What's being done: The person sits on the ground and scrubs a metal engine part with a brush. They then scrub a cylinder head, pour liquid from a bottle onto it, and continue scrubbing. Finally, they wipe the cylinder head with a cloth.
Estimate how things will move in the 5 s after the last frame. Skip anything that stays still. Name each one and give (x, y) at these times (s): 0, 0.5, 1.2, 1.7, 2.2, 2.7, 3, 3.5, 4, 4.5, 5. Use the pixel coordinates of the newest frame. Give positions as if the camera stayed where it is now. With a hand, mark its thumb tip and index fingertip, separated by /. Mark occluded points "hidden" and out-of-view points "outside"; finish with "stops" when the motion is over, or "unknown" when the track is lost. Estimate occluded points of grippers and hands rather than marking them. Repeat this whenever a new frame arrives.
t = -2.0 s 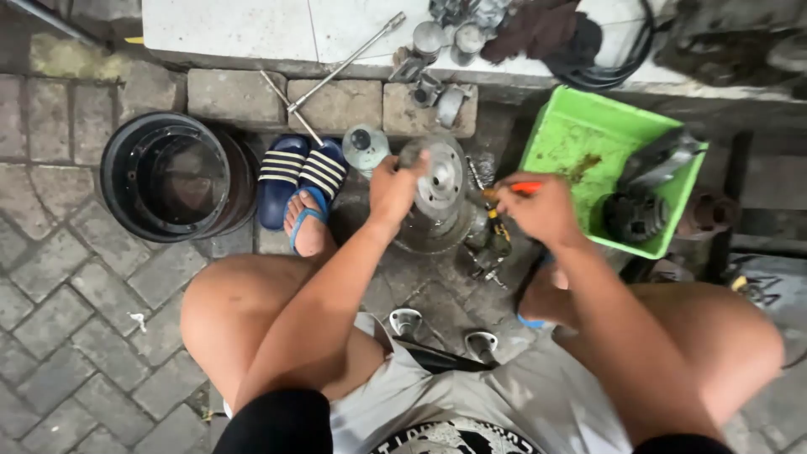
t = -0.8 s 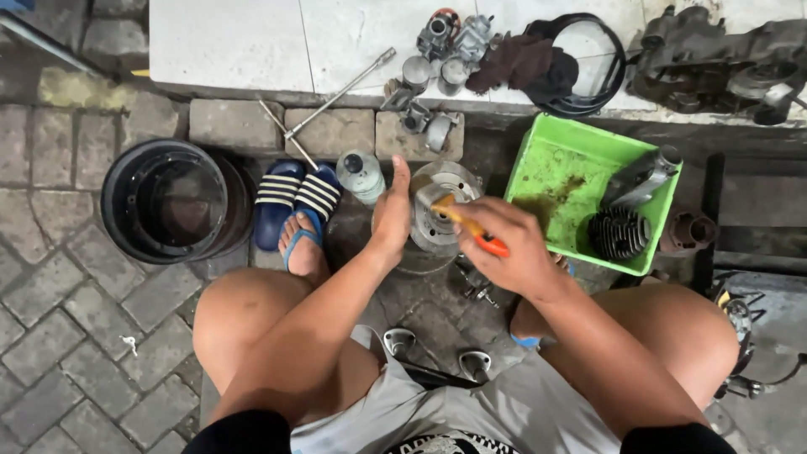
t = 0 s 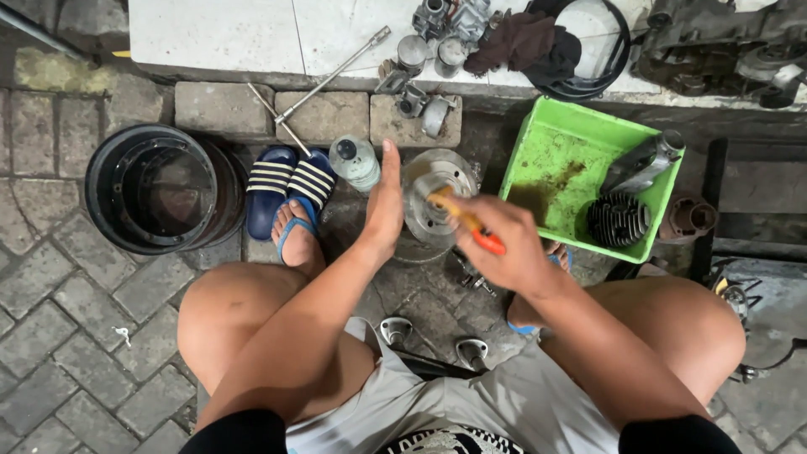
finned metal cylinder head: (436, 195) (431, 197) (410, 201) (400, 199) (408, 200) (414, 198) (423, 181) (430, 196) (430, 183) (420, 174) (438, 182)
orange-handled paintbrush: (463, 216) (480, 197) (447, 243) (448, 233) (450, 220) (438, 224) (452, 218) (477, 208) (466, 214) (451, 206) (463, 197)
left hand: (389, 129)/(396, 153) (393, 135)/(393, 152) (393, 161)/(366, 182) (375, 161)/(355, 183) (389, 168)/(363, 187) (421, 209)/(403, 201) (433, 202)/(410, 190) (425, 198)/(401, 186) (403, 201)/(404, 187) (390, 189)/(389, 182) (408, 194)/(409, 188)
right hand: (456, 225)/(449, 206) (471, 205)/(466, 189) (446, 251)/(433, 238) (444, 239)/(434, 232) (445, 225)/(441, 217) (430, 233)/(435, 234) (428, 236)/(429, 227) (483, 202)/(473, 204) (464, 222)/(455, 207) (452, 217)/(443, 201) (458, 206)/(453, 191)

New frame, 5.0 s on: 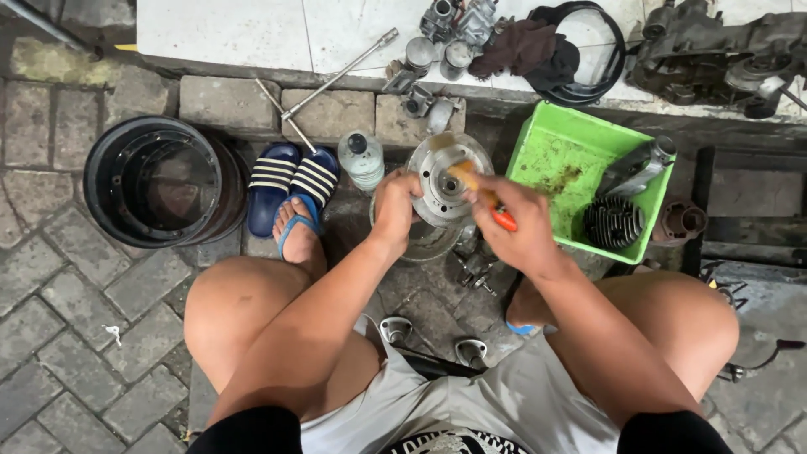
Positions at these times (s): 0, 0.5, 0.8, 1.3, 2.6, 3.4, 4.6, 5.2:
finned metal cylinder head: (449, 179) (446, 181) (448, 178) (446, 181) (433, 168) (428, 163) (434, 167) (433, 174)
orange-handled paintbrush: (479, 190) (478, 194) (477, 193) (479, 190) (499, 221) (489, 189) (497, 203) (487, 195)
left hand: (420, 190)/(419, 184) (420, 192)/(420, 184) (423, 176)/(422, 176) (416, 146)/(414, 165) (416, 157)/(405, 168) (402, 152)/(398, 164) (411, 151)/(396, 156) (414, 157)/(406, 168)
right hand: (474, 199)/(470, 184) (472, 199)/(464, 189) (475, 193)/(467, 182) (474, 192)/(464, 176) (494, 229)/(485, 222) (486, 194)/(480, 185) (498, 204)/(493, 198) (482, 197)/(480, 193)

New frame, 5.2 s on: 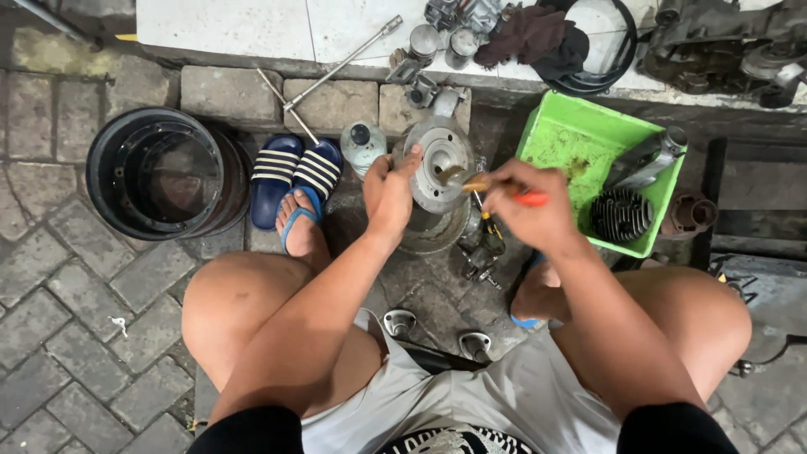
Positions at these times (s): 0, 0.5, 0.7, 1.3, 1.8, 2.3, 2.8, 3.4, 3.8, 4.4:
finned metal cylinder head: (438, 165) (441, 165) (443, 162) (448, 169) (436, 156) (437, 151) stops
orange-handled paintbrush: (493, 187) (522, 167) (518, 167) (527, 171) (510, 199) (506, 205) (502, 190) (511, 180) (504, 196) (484, 214)
left hand: (418, 148)/(409, 160) (421, 143)/(412, 155) (420, 143)/(418, 153) (427, 147)/(421, 160) (412, 139)/(407, 155) (410, 136)/(408, 152) (406, 130)/(400, 148) (405, 134)/(403, 148) (398, 131)/(399, 147) (403, 139)/(403, 158)
right hand: (487, 189)/(486, 185) (517, 152)/(512, 169) (515, 157)/(508, 172) (531, 164)/(521, 172) (504, 187)/(504, 209) (504, 194)/(492, 199) (499, 193)/(494, 187) (506, 179)/(495, 171) (498, 195)/(484, 191) (475, 219)/(464, 210)

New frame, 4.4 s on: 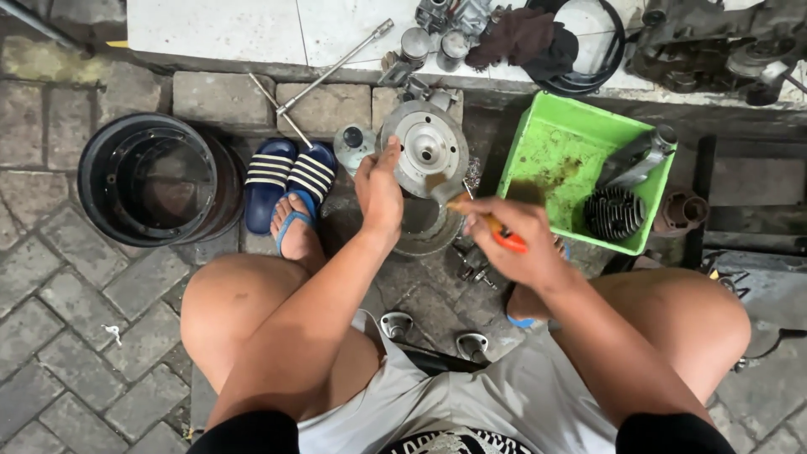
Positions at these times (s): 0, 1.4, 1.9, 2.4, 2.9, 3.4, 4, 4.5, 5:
finned metal cylinder head: (424, 149) (440, 163) (442, 166) (445, 165) (445, 175) (446, 172) (448, 171) (449, 174) (439, 164)
orange-handled paintbrush: (477, 214) (516, 194) (495, 211) (494, 188) (498, 184) (490, 206) (492, 214) (520, 166) (501, 187)
left hand: (394, 141)/(395, 160) (412, 139)/(416, 161) (409, 148)/(412, 168) (424, 148)/(418, 165) (423, 153)/(417, 168) (415, 150)/(415, 171) (402, 136)/(409, 159) (438, 154)/(425, 169) (420, 148)/(410, 164)
right hand: (467, 219)/(457, 211) (513, 190)/(503, 186) (492, 213)/(482, 207) (491, 191)/(486, 182) (492, 163)/(478, 180) (483, 194)/(477, 213) (482, 205)/(476, 217) (521, 163)/(510, 160) (490, 182)/(494, 190)

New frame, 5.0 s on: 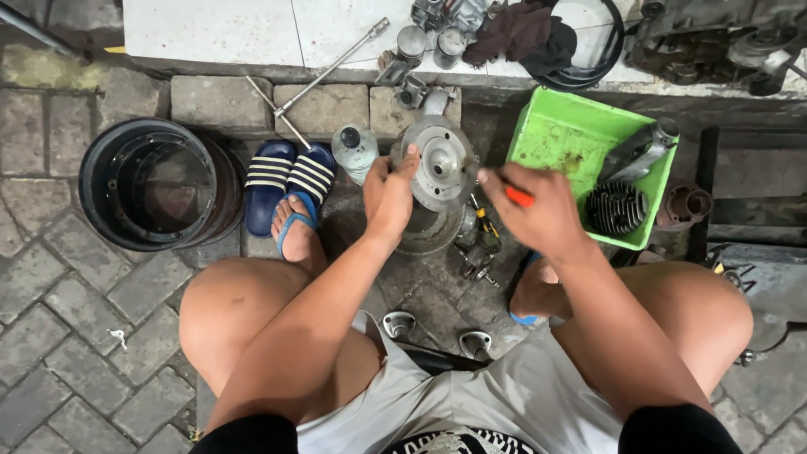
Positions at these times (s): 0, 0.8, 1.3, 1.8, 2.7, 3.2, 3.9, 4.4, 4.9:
finned metal cylinder head: (436, 163) (439, 167) (441, 174) (435, 165) (435, 156) (449, 177) (452, 182) (407, 175) (410, 171)
orange-handled paintbrush: (499, 184) (493, 204) (506, 178) (507, 191) (496, 176) (498, 155) (500, 158) (454, 202) (434, 237)
left hand: (416, 147)/(408, 163) (410, 146)/(405, 163) (432, 163)/(415, 167) (416, 150)/(406, 159) (413, 139)/(405, 156) (430, 142)/(434, 174) (465, 177)/(444, 160) (422, 150)/(402, 148) (425, 159)/(402, 147)
right hand: (488, 179)/(492, 187) (491, 202)/(478, 202) (506, 168)/(492, 178) (505, 181)/(492, 194) (473, 194)/(477, 189) (460, 204)/(480, 174) (473, 166)/(474, 160) (440, 203)/(442, 211) (429, 232)/(434, 231)

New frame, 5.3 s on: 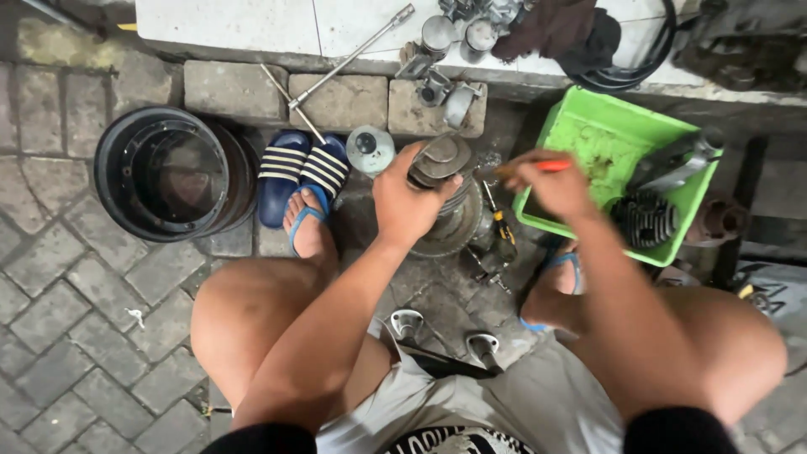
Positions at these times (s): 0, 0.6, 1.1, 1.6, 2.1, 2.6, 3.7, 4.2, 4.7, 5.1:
finned metal cylinder head: (440, 172) (465, 183) (467, 182) (462, 182) (472, 188) (472, 183) (466, 189) (463, 185) (460, 183) (454, 179)
orange-handled paintbrush: (520, 169) (539, 196) (519, 207) (500, 216) (505, 224) (504, 233) (575, 178) (566, 209) (563, 199) (558, 209)
left hand: (458, 175)/(433, 143) (483, 202)/(464, 160) (481, 195)/(465, 156) (474, 195)/(457, 157) (480, 209)/(466, 161) (478, 197)/(461, 158) (480, 200)/(462, 155) (478, 197)/(457, 154) (476, 190)/(452, 149) (467, 176)/(443, 145)
right hand: (520, 173)/(508, 169) (532, 192)/(527, 184) (512, 209)/(510, 199) (494, 224)/(496, 213) (503, 222)/(509, 223) (496, 243)/(494, 228) (568, 177)/(562, 169) (557, 216)/(548, 203) (563, 203)/(553, 194) (551, 207)/(542, 200)

